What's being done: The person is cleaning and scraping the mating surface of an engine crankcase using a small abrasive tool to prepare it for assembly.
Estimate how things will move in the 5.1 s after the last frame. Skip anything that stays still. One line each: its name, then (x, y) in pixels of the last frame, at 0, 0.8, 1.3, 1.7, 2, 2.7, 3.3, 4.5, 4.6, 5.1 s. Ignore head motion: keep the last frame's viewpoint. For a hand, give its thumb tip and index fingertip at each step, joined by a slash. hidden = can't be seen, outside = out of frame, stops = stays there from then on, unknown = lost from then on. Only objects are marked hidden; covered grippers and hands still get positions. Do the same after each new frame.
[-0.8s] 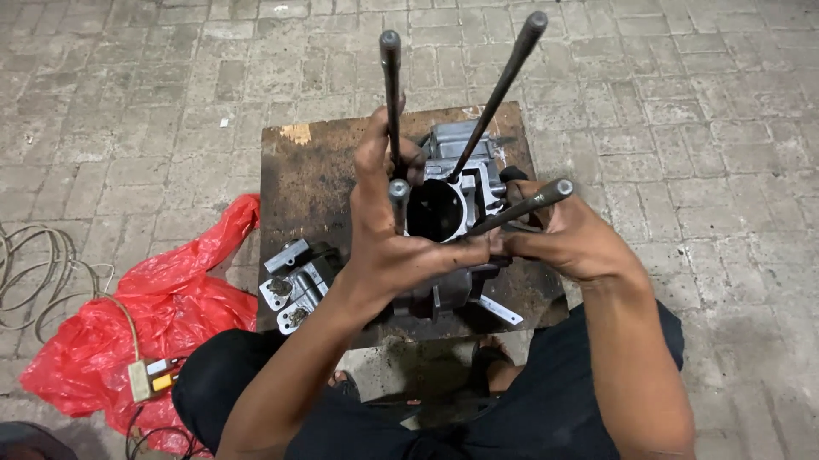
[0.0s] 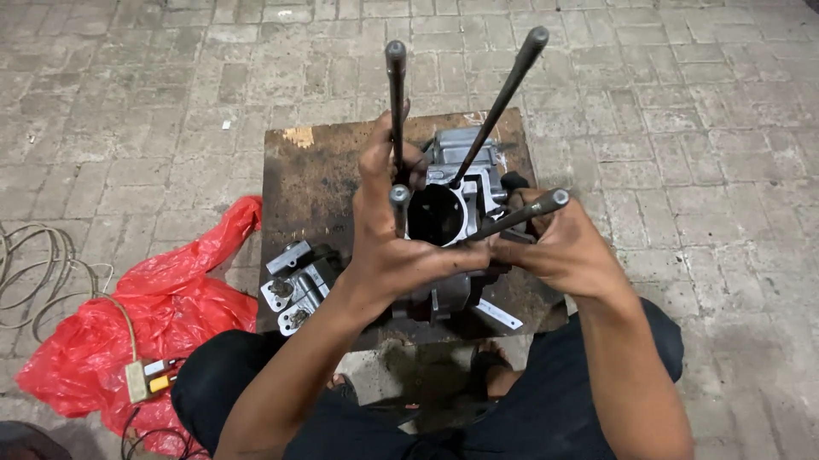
engine crankcase with four long studs: (449, 220) (449, 217) (446, 214) (443, 215) (443, 210) (449, 209) (445, 207) (455, 199) stops
small dark scraping tool: (514, 235) (520, 231) (516, 238) (511, 237) (522, 236) (536, 224) (530, 222) (540, 249) (557, 254) (544, 244)
left hand: (494, 254)/(392, 118) (500, 236)/(396, 110) (504, 233)/(393, 118) (488, 242)/(390, 106) (474, 224)/(385, 98) (485, 233)/(398, 97) (458, 232)/(393, 89) (459, 217)/(387, 107) stops
right hand: (492, 251)/(509, 240) (505, 225)/(513, 222) (497, 245)/(508, 245) (494, 235)/(504, 203) (508, 226)/(513, 218) (510, 216)/(520, 209) (518, 233)/(513, 225) (540, 256)/(538, 248) (551, 246)/(562, 238) (521, 262)/(517, 218)

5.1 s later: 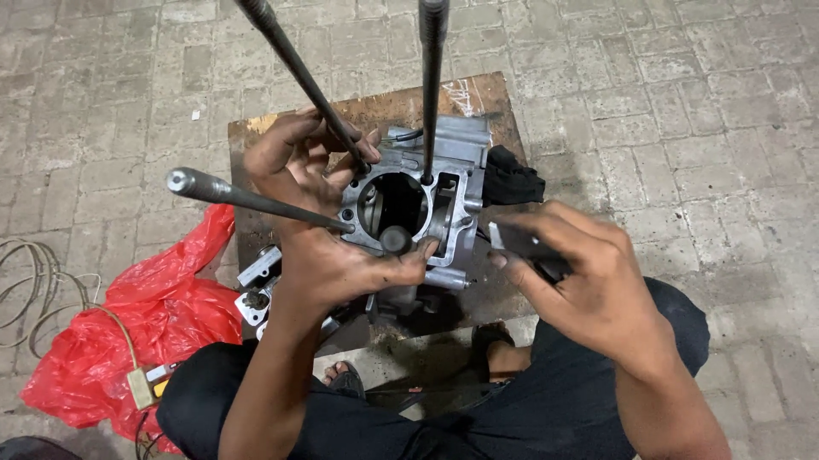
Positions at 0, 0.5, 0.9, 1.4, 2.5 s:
engine crankcase with four long studs: (413, 211) (410, 212) (404, 217) (402, 223) (402, 225)
small dark scraping tool: (527, 247) (518, 251) (513, 257) (519, 252) (524, 251)
left hand: (425, 231)/(318, 117) (429, 244)/(321, 117) (430, 256)/(312, 128) (434, 266)/(318, 129) (436, 261)/(316, 132)
right hand: (503, 267)/(495, 219) (504, 264)/(493, 247) (505, 267)/(485, 242) (508, 265)/(482, 235) (499, 262)/(488, 256)

